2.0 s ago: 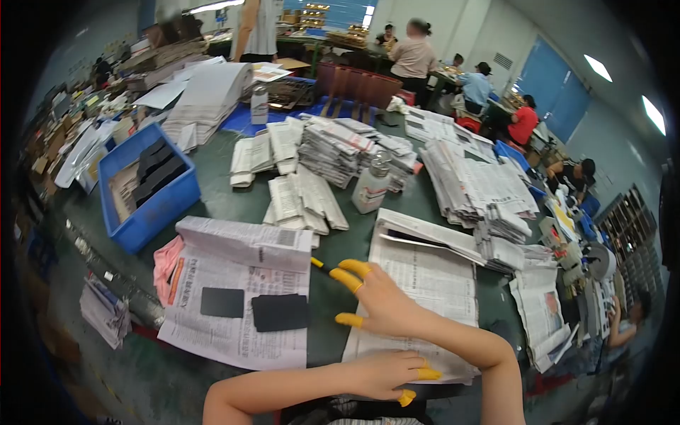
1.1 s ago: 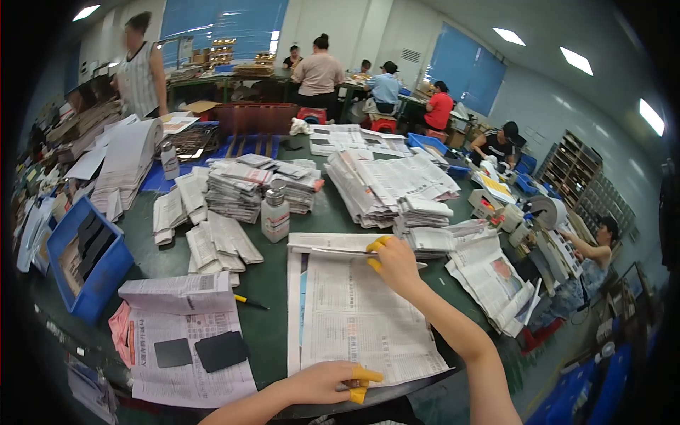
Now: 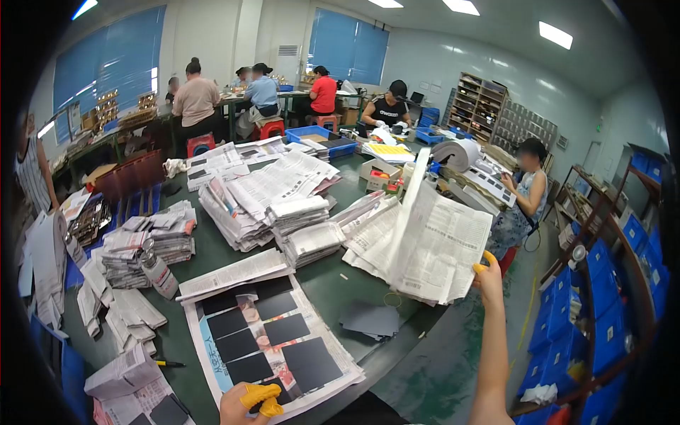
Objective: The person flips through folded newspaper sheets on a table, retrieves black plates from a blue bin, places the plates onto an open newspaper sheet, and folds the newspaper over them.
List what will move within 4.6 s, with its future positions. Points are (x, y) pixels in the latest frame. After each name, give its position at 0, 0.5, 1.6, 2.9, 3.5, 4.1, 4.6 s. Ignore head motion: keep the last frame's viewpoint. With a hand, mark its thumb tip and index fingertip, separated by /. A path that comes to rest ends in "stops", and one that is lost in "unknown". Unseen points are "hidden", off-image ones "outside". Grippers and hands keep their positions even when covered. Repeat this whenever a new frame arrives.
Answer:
newspaper sheet: (438, 242) (425, 247) (440, 246) (421, 250) (418, 245) (415, 246) (411, 243)
pile of folded newspaper sheets: (377, 242) (377, 242) (377, 242) (403, 260) (407, 254) stops
left hand: (271, 403)/(275, 389) (415, 332)/(428, 291) (416, 275)/(416, 255) (425, 302)/(425, 287) (440, 287)/(437, 275) (450, 291)/(446, 282) (437, 277)/(430, 272)
right hand: (475, 265)/(481, 252) (458, 263)/(462, 248) (440, 278)/(432, 274) (462, 290)/(460, 277) (475, 275)/(492, 259) (467, 272)/(471, 259) (462, 288)/(459, 276)

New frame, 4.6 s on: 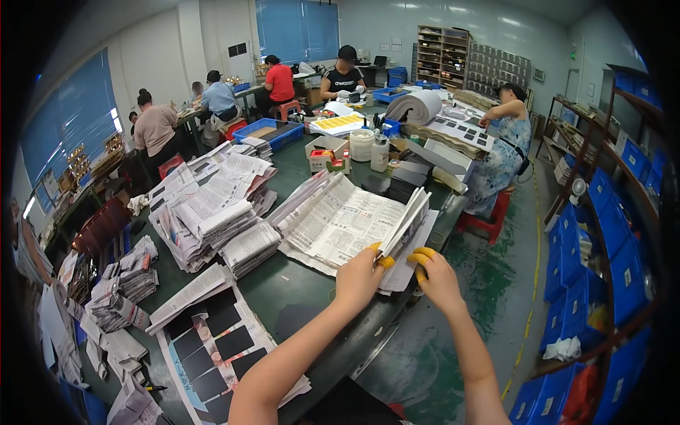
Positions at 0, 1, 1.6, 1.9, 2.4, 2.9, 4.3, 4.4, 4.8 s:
newspaper sheet: (353, 225) (342, 214) (356, 220) (357, 219) (356, 229) stops
black plate: (218, 409) (218, 409) (218, 409) (218, 409) (218, 409) (218, 409) (218, 412) (217, 412) (205, 403)
left hand: (381, 264)/(373, 259) (362, 251)/(359, 241) (390, 273)/(387, 260) (377, 272)/(376, 262) (390, 305)/(376, 270) (281, 416)/(274, 374) (173, 398)/(161, 379) (181, 401)/(171, 382) (181, 402)/(176, 384)
right hand: (421, 270)/(414, 256) (417, 263)/(417, 252) (412, 261)/(417, 245) (424, 269)/(424, 249) (418, 259)/(426, 242) (394, 252)/(399, 233) (245, 417)/(228, 401) (245, 417)/(222, 398) (235, 412)/(203, 372)

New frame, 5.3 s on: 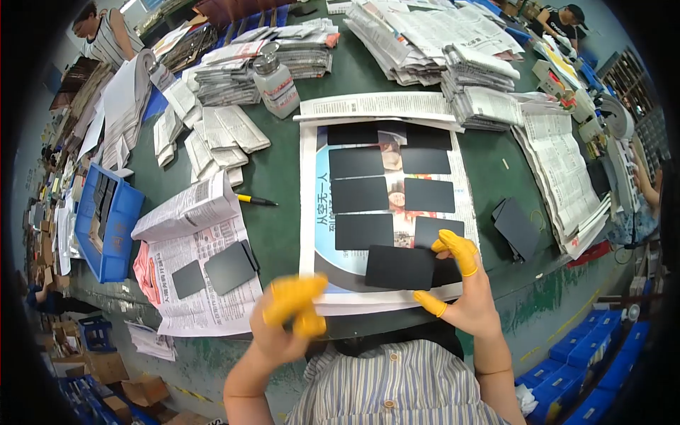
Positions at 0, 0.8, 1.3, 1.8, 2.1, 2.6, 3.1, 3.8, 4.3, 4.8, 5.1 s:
black plate: (399, 268) (394, 286) (420, 274) (403, 282) (408, 290) (409, 293) (462, 295) (490, 278) (547, 286) (524, 231) hidden
left hand: (321, 315)/(315, 288) (337, 329)/(331, 314) (325, 313)/(320, 303) (336, 370)/(335, 347) (361, 336)/(327, 284) (399, 322)/(370, 261) (431, 341)/(424, 279) (408, 303)/(423, 277) (421, 303)/(427, 267) (424, 304)/(431, 268) (420, 305)/(425, 268)
right hand: (419, 295)/(439, 238) (413, 311)/(438, 261) (434, 304)/(464, 252) (419, 309)/(451, 251) (424, 317)/(460, 249) (428, 320)/(465, 248) (442, 324)/(454, 268) (472, 308)/(475, 256) (518, 294)/(547, 252) (516, 260)/(547, 214) (513, 250)/(531, 197)

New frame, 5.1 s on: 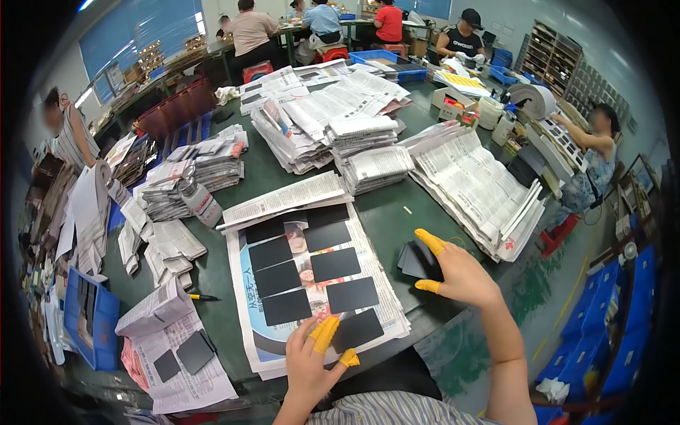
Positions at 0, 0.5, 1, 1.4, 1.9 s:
stack of black plates: (419, 261) (420, 256) (418, 255) (428, 240) (434, 259)
left hand: (348, 355)/(334, 324) (345, 356)/(322, 324) (346, 358)/(318, 324) (363, 358)/(320, 307) (418, 282)/(419, 227)
right hand: (421, 285)/(425, 232) (435, 278)/(435, 244) (431, 280)/(438, 244) (422, 264)/(431, 216) (419, 278)/(454, 221)

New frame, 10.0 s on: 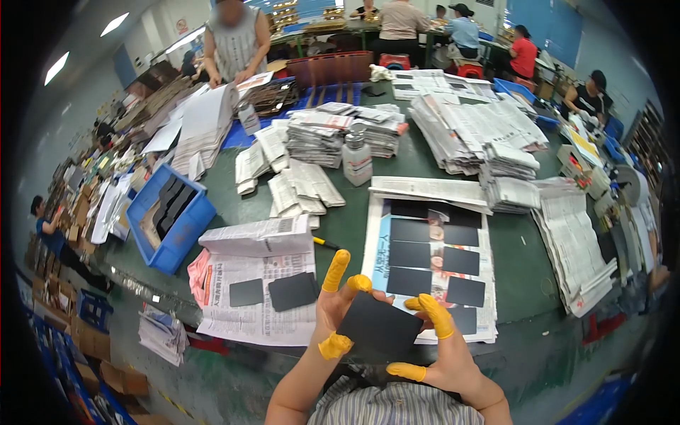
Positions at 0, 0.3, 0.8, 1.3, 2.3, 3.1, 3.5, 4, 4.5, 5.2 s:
black plate: (377, 327) (413, 334) (428, 328) (432, 321) (443, 325) (437, 331) (448, 328) stops
small bunch of black plates: hidden hidden hidden (450, 331) (477, 298) (462, 310) (488, 298) (477, 310) (494, 306) (525, 291)
left hand: (347, 308)/(351, 259) (386, 328)/(375, 278) (415, 329)/(414, 289) (416, 324)/(434, 311) (446, 338)/(449, 305) (447, 345)/(445, 314) (452, 344)/(452, 316) (446, 344)/(450, 316) (446, 344)/(453, 317) (442, 350)/(453, 318)
right hand: (392, 369)/(417, 302) (426, 364)/(442, 315) (434, 360)/(451, 312) (438, 347)/(460, 302) (493, 307)/(492, 293) (467, 326)/(481, 293) (506, 305)/(506, 287) (491, 318)/(491, 301) (509, 314)/(512, 298) (535, 300)/(547, 289)

